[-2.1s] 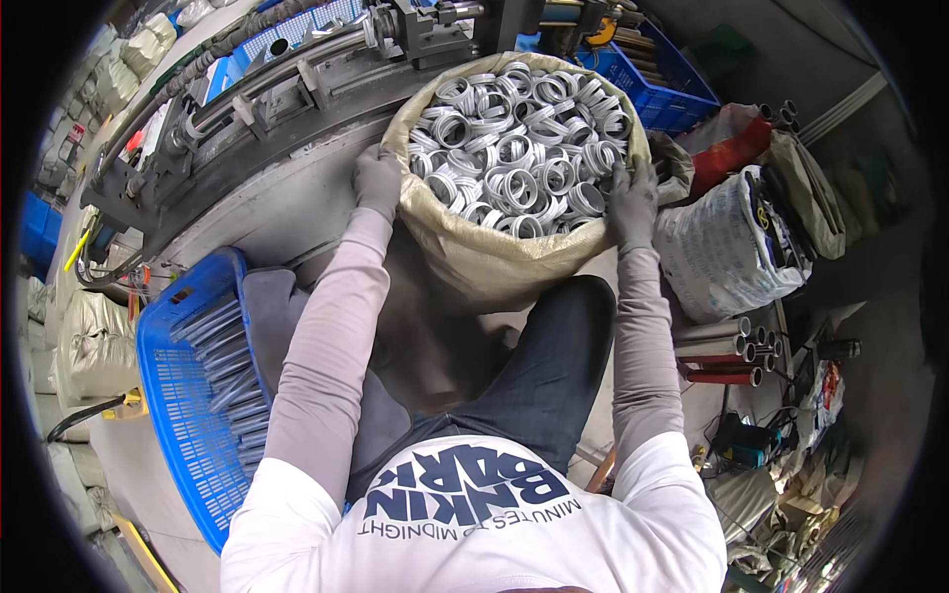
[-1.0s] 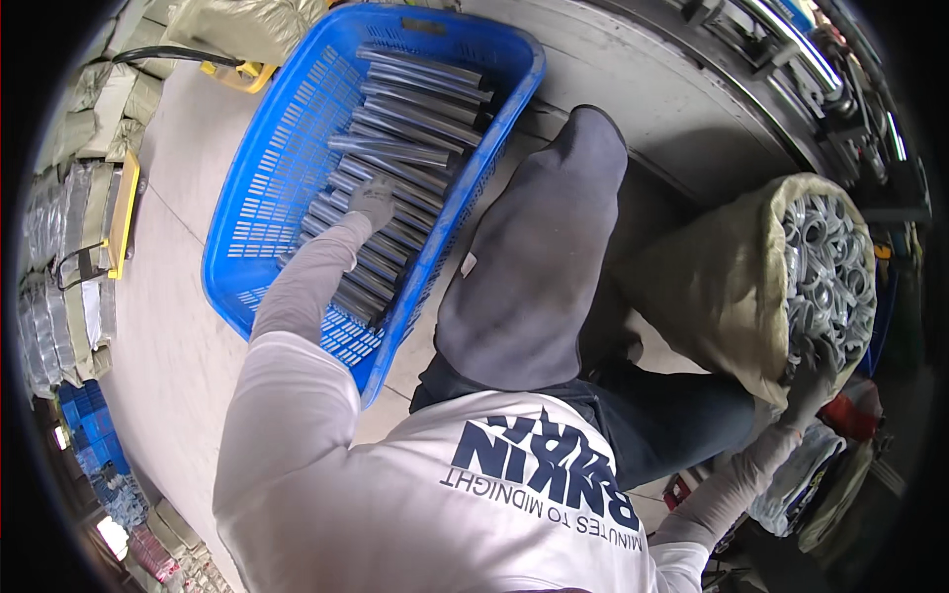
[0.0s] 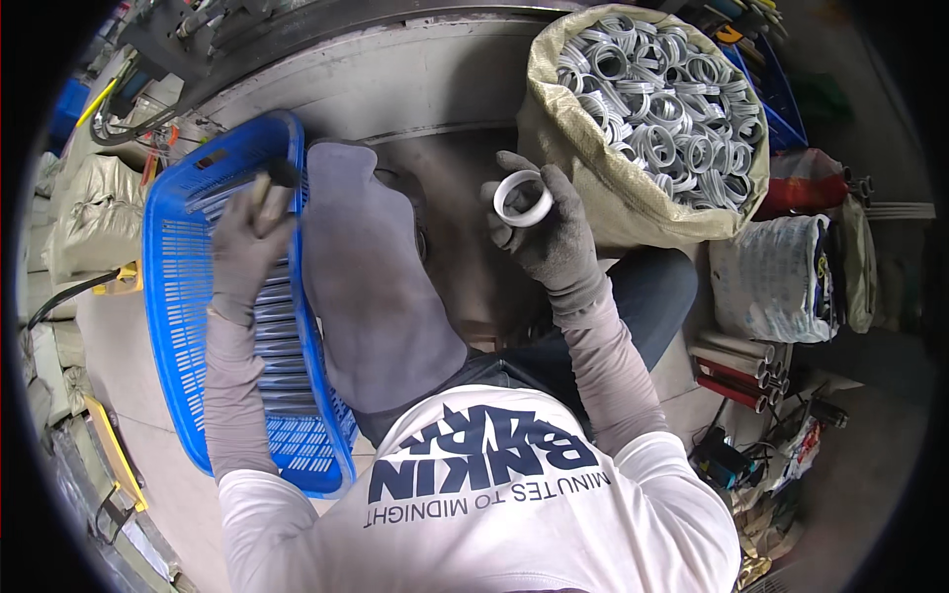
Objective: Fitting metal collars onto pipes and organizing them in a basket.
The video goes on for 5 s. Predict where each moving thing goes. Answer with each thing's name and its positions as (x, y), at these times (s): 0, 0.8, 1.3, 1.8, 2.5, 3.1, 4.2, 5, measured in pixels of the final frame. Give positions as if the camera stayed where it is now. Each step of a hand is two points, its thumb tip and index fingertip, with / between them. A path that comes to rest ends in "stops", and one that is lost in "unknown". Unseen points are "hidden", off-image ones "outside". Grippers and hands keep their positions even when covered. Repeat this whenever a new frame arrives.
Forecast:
shiny steel pipe: (273, 203) (390, 248) (373, 252) (411, 170) (433, 229) (432, 235) (409, 239) (385, 32)
threaded metal collar: (522, 197) (521, 211) (490, 218) (569, 205) (277, 286) (272, 285) (254, 289) (201, 100)
threaded metal collar: hidden hidden hidden hidden (615, 180) (572, 199) (546, 203) (557, 22)
left hand: (292, 228)/(271, 192) (466, 240)/(461, 206) (461, 245)/(460, 202) (239, 134)/(289, 101) (452, 233)/(456, 179) (449, 242)/(457, 190) (405, 257)/(413, 199) (379, 67)/(388, 16)
right hand: (548, 172)/(503, 165) (530, 194)/(506, 179) (499, 192)/(489, 184) (583, 183)/(589, 147) (619, 182)/(616, 160) (564, 187)/(550, 166) (657, 118)/(673, 83) (633, 190)/(652, 137)

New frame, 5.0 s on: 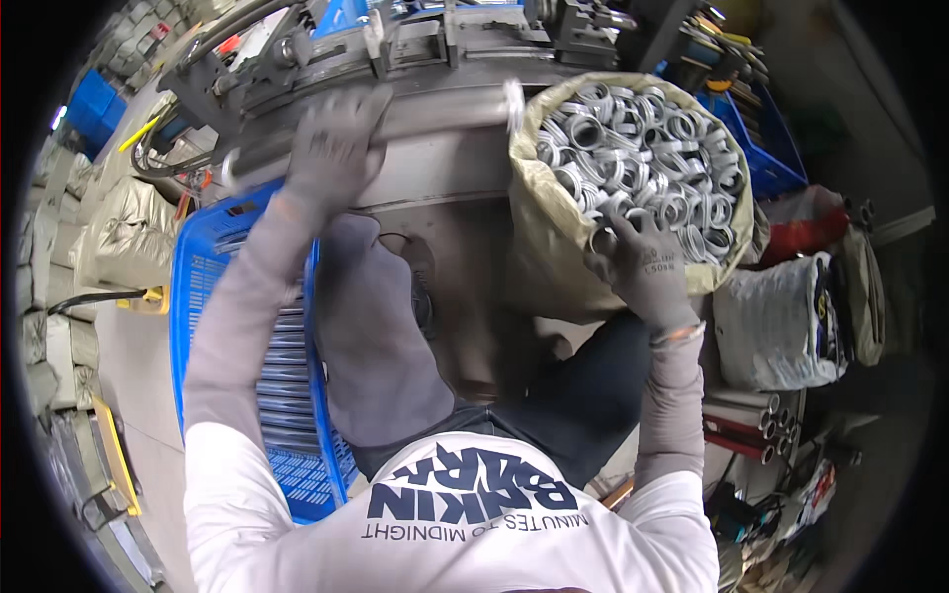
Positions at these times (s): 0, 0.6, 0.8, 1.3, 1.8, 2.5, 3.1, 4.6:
shiny steel pipe: (371, 129) (370, 25) (380, 25) (408, 25) (408, 25) hidden hidden hidden
shiny steel pipe: hidden hidden hidden hidden (305, 287) (375, 310) (375, 308) (427, 292)
threaded metal collar: (231, 172) (299, 46) hidden hidden hidden hidden hidden hidden
threaded metal collar: (513, 107) (484, 62) (475, 49) (454, 21) (454, 21) hidden hidden hidden
threaded metal collar: (605, 242) (583, 247) (569, 252) (521, 268) (485, 257) (504, 282) (485, 290) (291, 308)
left hand: (374, 153)/(379, 109) (423, 26)/outside (405, 58)/(414, 22) (288, 302)/(283, 287) (305, 287)/(304, 286) (395, 319)/(410, 265) (422, 322)/(434, 271) (432, 309)/(445, 261)
right hand: (601, 253)/(614, 202) (625, 232)/(581, 205) (611, 236)/(571, 215) (567, 252)/(537, 234) (529, 236)/(506, 235) (505, 258)/(479, 261) (495, 267)/(485, 265) (556, 305)/(560, 229)

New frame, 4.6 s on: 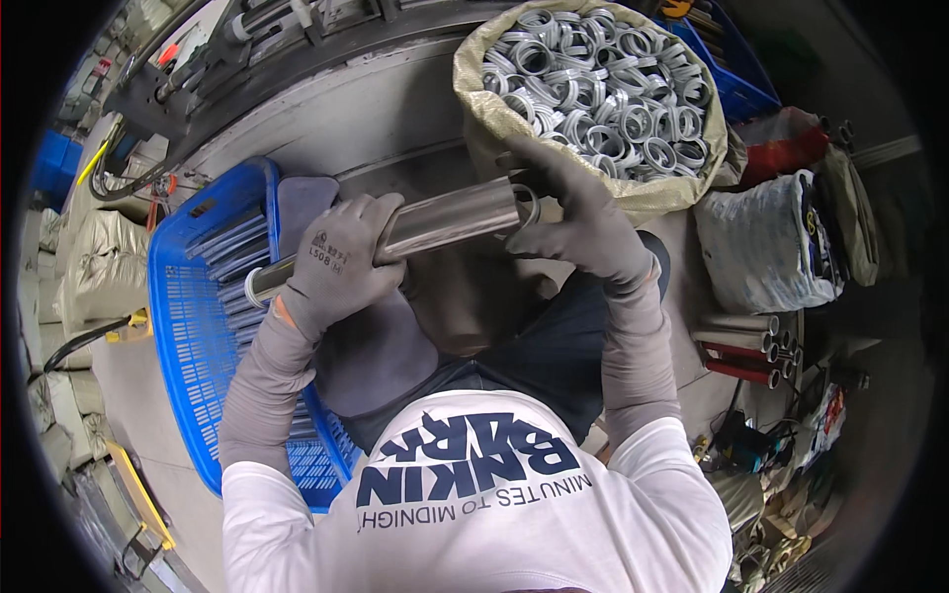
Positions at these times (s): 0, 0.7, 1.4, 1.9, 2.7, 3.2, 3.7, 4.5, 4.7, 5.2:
shiny steel pipe: (385, 239) (382, 244) (375, 247) (367, 244) outside outside outside hidden hidden hidden
shiny steel pipe: hidden hidden hidden hidden hidden hidden (256, 251) (319, 276) (342, 275) (330, 284)
threaded metal collar: (257, 286) (257, 293) (250, 305) (243, 306) (231, 40) (252, 33) (274, 28) hidden hidden hidden
threaded metal collar: (525, 205) (508, 202) (496, 202) (490, 192) outside outside outside hidden hidden hidden
threaded metal collar: hidden hidden hidden (631, 139) (483, 228) (495, 234) (478, 233) (473, 199) (465, 227) (435, 245)
left hand: (393, 256)/(398, 203) (405, 252)/(402, 210) (361, 276)/(364, 226) (356, 268)/(358, 218) outside (227, 230)/(223, 215) (269, 242)/(259, 229) (385, 261)/(376, 225) (415, 263)/(407, 233) (419, 271)/(412, 238)
right hand: (524, 231)/(515, 150) (510, 169)/(492, 172) (618, 132)/(635, 93) (670, 142)/(642, 114) (487, 218)/(463, 207) (496, 218)/(478, 212) (476, 214)/(466, 217) (464, 193)/(450, 171) (459, 212)/(441, 200) (438, 215)/(438, 212)

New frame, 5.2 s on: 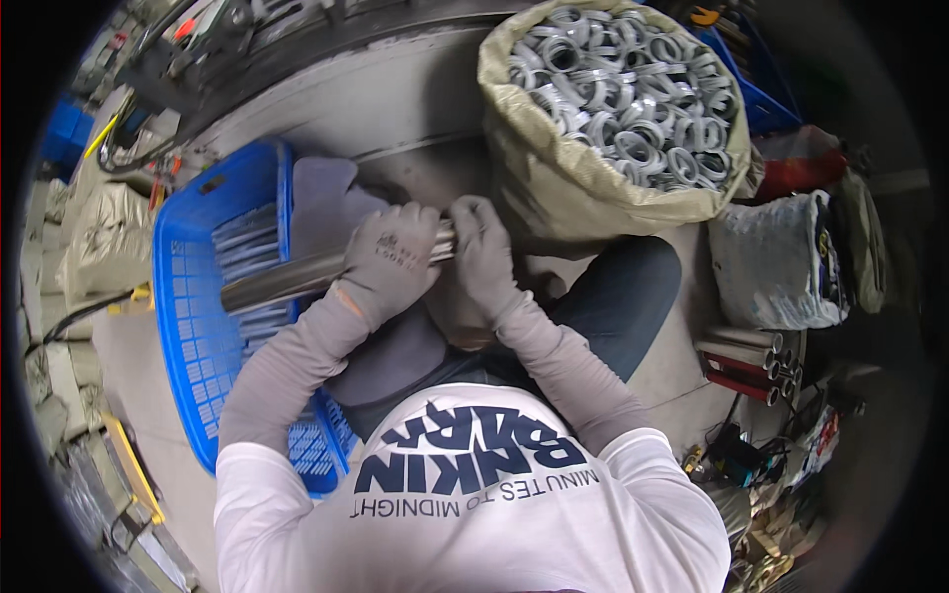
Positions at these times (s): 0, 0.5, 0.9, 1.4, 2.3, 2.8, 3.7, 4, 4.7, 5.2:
shiny steel pipe: (341, 268) (348, 177) (375, 185) (389, 229) (385, 240) (384, 242) (328, 215) (319, 174) outside outside
threaded metal collar: (452, 237) (531, 205) (251, 278) (263, 299) (260, 295) (259, 298) (227, 259) (216, 244) (251, 3) hidden
threaded metal collar: hidden hidden hidden hidden (512, 192) (503, 199) (387, 161) (419, 111) outside outside
threaded metal collar: hidden hidden hidden hidden hidden hidden hidden hidden (660, 182) (692, 171)
left hand: (433, 262)/(429, 227) (233, 196)/(277, 142) (377, 200)/(366, 154) (401, 241)/(400, 191) (404, 248)/(403, 206) (404, 251)/(404, 214) (326, 269)/(322, 206) (319, 196)/(311, 144) outside (268, 115)/(269, 94)
right hand: (458, 206)/(457, 203) (503, 197)/(530, 158) (619, 152)/(630, 141) (625, 157)/(635, 151) (504, 180)/(491, 165) (503, 167)/(484, 175) (619, 162)/(635, 166) (632, 169)/(651, 176) (643, 188)/(653, 192) (684, 175)/(698, 143)

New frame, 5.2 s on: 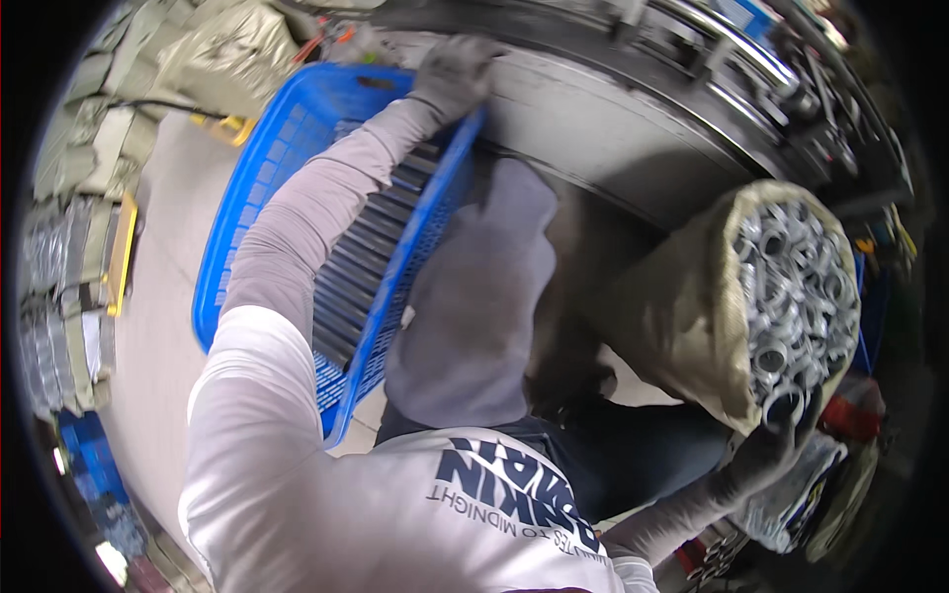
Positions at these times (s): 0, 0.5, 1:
threaded metal collar: (784, 406) (698, 355) (672, 343)
left hand: (480, 76)/(496, 56) (402, 193)/(410, 180) (395, 233)/(398, 214)
right hand: (778, 406)/(803, 388) (731, 341)/(709, 313) (661, 332)/(672, 304)

